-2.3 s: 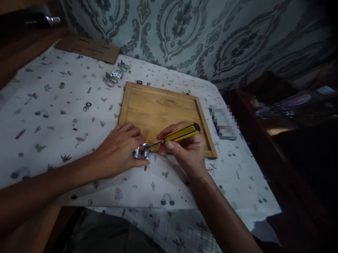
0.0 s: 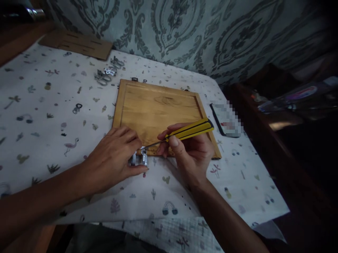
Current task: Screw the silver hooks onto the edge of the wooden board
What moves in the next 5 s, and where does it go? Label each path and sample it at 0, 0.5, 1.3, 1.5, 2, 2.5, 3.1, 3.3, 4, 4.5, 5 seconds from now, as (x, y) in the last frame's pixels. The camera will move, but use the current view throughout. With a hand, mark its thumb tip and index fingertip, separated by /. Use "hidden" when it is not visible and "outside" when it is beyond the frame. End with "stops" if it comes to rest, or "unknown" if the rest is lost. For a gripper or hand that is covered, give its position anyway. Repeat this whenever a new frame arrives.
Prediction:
yellow and black screwdriver: (182, 134) (177, 132) (166, 132) (166, 133) (176, 135) (171, 132) (168, 133) (171, 135) (188, 137) (177, 139) (174, 138)
right hand: (168, 137)/(170, 129) (160, 137)/(161, 127) (173, 122)/(167, 116) (166, 124)/(171, 123) (188, 124)/(189, 118) (177, 120)/(177, 117) (182, 123)/(167, 105) (176, 131)/(176, 113) (196, 130)/(197, 115) (178, 134)/(180, 123) (175, 132)/(181, 129)

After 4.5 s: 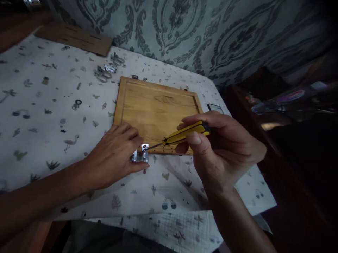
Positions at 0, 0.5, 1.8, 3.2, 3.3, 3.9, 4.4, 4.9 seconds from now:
yellow and black screwdriver: (178, 136) (176, 138) (197, 123) (165, 139) stops
left hand: (146, 162)/(140, 150) (146, 162)/(140, 149) (147, 163)/(140, 149) (147, 162)/(138, 150) (147, 162)/(138, 150) (156, 159)/(143, 145) (162, 133)/(166, 140) (155, 175)/(144, 148)
right hand: (182, 131)/(186, 119) (180, 129)/(186, 126) (213, 124)/(215, 119) (141, 167)/(145, 144) stops

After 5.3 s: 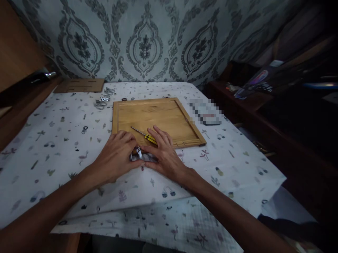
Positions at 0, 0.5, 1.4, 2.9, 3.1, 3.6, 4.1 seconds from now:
yellow and black screwdriver: (146, 136) (146, 136) (146, 136) (146, 136) (153, 140) (146, 110) (117, 141)
left hand: (145, 162)/(136, 152) (143, 162)/(136, 151) (144, 161)/(135, 152) (139, 137)/(142, 138) (152, 141)/(155, 144) (150, 116)/(152, 114) (133, 159)/(125, 145)
right hand: (141, 163)/(141, 148) (151, 155)/(144, 147) (154, 163)/(150, 166) (155, 163)/(147, 164) (154, 162)/(147, 164) (156, 162)/(147, 164) (155, 161)/(149, 166)

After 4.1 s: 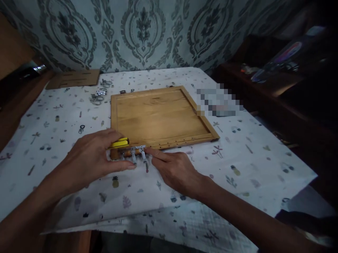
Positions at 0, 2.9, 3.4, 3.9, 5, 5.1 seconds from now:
yellow and black screwdriver: (115, 143) (132, 126) (138, 130) (144, 132) (143, 133) (139, 132)
left hand: (135, 163)/(125, 146) (141, 125)/(145, 120) (144, 129)/(145, 124) (143, 137)/(149, 109) (150, 138)/(146, 119) (144, 138)/(140, 117)
right hand: (161, 161)/(154, 166) (163, 163)/(152, 166) (163, 162)/(151, 164) (162, 162)/(151, 164) (159, 162)/(148, 162) (160, 163)/(151, 164)

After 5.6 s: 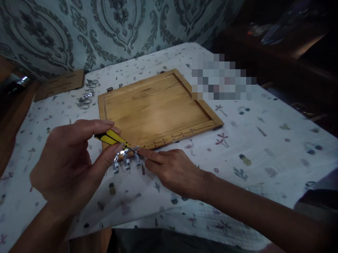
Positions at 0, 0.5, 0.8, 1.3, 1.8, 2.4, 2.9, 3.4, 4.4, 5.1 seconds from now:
yellow and black screwdriver: (115, 139) (110, 137) (110, 137) (114, 135) (114, 137) (115, 137) (116, 136) (114, 136) (109, 134) (111, 139)
left hand: (120, 143)/(114, 123) (113, 139)/(101, 115) (115, 140)/(109, 119) (116, 141)/(111, 111) (115, 142)/(111, 115) (124, 140)/(122, 113) (120, 142)/(122, 114) (120, 138)/(122, 110) (116, 138)/(103, 110) (118, 142)/(111, 113)

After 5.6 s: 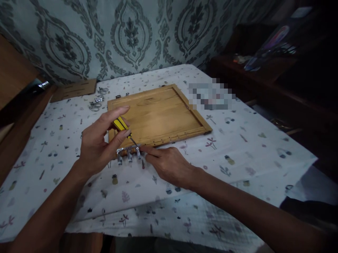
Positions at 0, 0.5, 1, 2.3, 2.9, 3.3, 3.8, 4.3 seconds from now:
yellow and black screwdriver: (124, 128) (115, 123) (122, 125) (128, 129) stops
left hand: (127, 132)/(128, 105) (120, 126)/(114, 97) (122, 129)/(120, 102) (133, 133)/(136, 112) (129, 132)/(132, 108) (127, 129)/(129, 107) (128, 131)/(133, 108) (131, 135)/(129, 114)

